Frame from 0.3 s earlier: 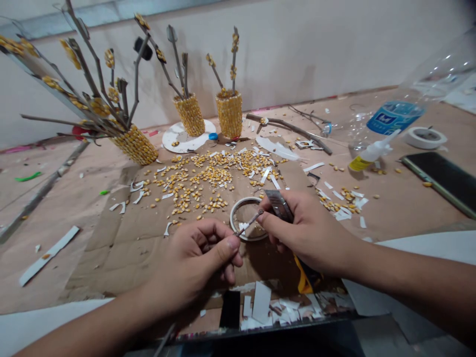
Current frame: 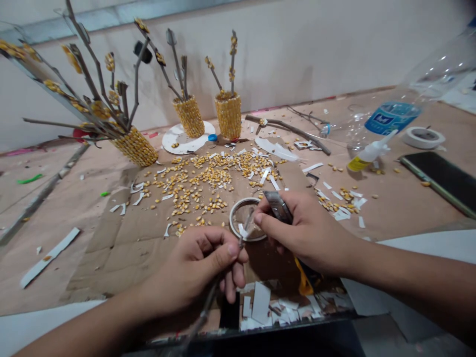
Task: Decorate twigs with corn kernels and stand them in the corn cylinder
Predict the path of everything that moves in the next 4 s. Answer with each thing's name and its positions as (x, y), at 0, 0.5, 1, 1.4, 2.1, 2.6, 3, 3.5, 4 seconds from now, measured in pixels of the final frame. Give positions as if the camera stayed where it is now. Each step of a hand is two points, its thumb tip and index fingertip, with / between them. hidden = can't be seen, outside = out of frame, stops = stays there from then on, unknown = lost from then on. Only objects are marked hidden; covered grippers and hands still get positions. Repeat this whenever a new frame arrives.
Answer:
thin bare twig: (216, 284) (218, 273) (212, 269) (221, 271) (226, 276) (226, 282) (198, 272) (210, 275) (219, 273)
yellow and black utility knife: (295, 250) (295, 250) (297, 247) (303, 236) hidden hidden hidden hidden hidden
left hand: (247, 246)/(242, 262) (234, 238)/(236, 256) (238, 240)/(229, 240) (235, 240)/(235, 252) (239, 243)/(238, 253) (243, 246)/(242, 259) (231, 228)/(226, 234) (234, 232)/(231, 230) (238, 236)/(234, 241)
right hand: (251, 221)/(258, 226) (251, 219)/(260, 229) (255, 214)/(261, 221) (260, 201)/(268, 210) (258, 194)/(257, 200) (255, 216)/(259, 220) (274, 176)/(264, 185) (283, 199)/(278, 205) (283, 202)/(282, 210)

